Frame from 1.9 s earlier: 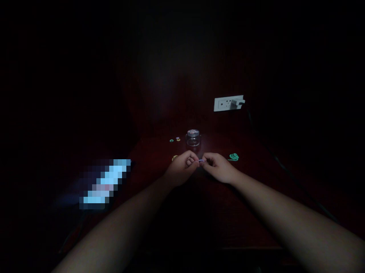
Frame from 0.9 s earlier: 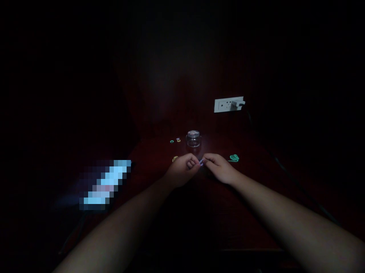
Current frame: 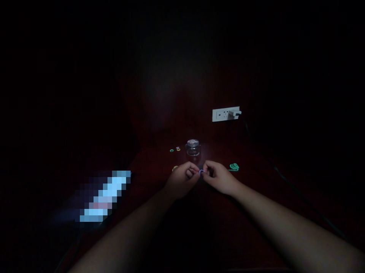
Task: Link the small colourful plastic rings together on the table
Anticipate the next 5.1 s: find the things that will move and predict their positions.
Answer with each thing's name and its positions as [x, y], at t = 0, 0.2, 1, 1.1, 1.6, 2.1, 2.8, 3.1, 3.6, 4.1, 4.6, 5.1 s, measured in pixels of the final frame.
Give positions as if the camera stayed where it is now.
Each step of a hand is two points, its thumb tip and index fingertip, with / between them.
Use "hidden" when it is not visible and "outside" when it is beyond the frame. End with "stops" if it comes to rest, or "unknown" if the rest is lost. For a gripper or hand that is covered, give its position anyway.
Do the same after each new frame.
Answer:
left hand: [199, 175]/[199, 173] [200, 175]/[200, 171] [200, 174]/[200, 175] [200, 174]/[200, 175] [199, 174]/[199, 176] [201, 175]/[202, 174] [200, 179]/[201, 178] [199, 177]/[200, 177] [200, 177]/[200, 177] [199, 182]/[199, 181] stops

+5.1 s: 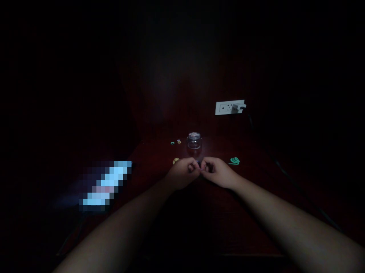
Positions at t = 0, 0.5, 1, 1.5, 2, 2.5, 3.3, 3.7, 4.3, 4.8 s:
left hand: [199, 172]/[198, 172] [198, 171]/[197, 173] [198, 168]/[196, 173] [199, 165]/[196, 173] [198, 164]/[196, 170] [198, 163]/[199, 165] [198, 164]/[200, 165] [199, 166]/[200, 166] stops

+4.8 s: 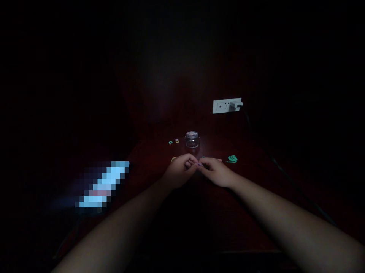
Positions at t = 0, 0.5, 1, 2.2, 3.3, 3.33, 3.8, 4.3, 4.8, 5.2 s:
right hand: [196, 167]/[202, 173] [196, 171]/[197, 175] [196, 173]/[196, 175] [197, 175]/[194, 176] [197, 175]/[194, 177] [197, 175]/[194, 177] [197, 176]/[194, 177] [197, 175]/[194, 176] [196, 171]/[197, 175] [197, 171]/[198, 175]

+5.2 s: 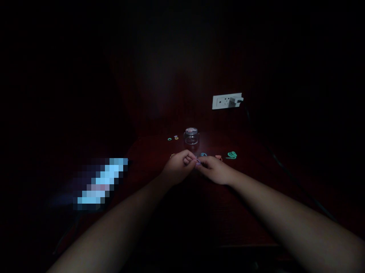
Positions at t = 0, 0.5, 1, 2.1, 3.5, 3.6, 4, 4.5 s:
right hand: [196, 167]/[197, 171] [195, 167]/[197, 171] [196, 167]/[197, 171] [196, 166]/[198, 163] stops

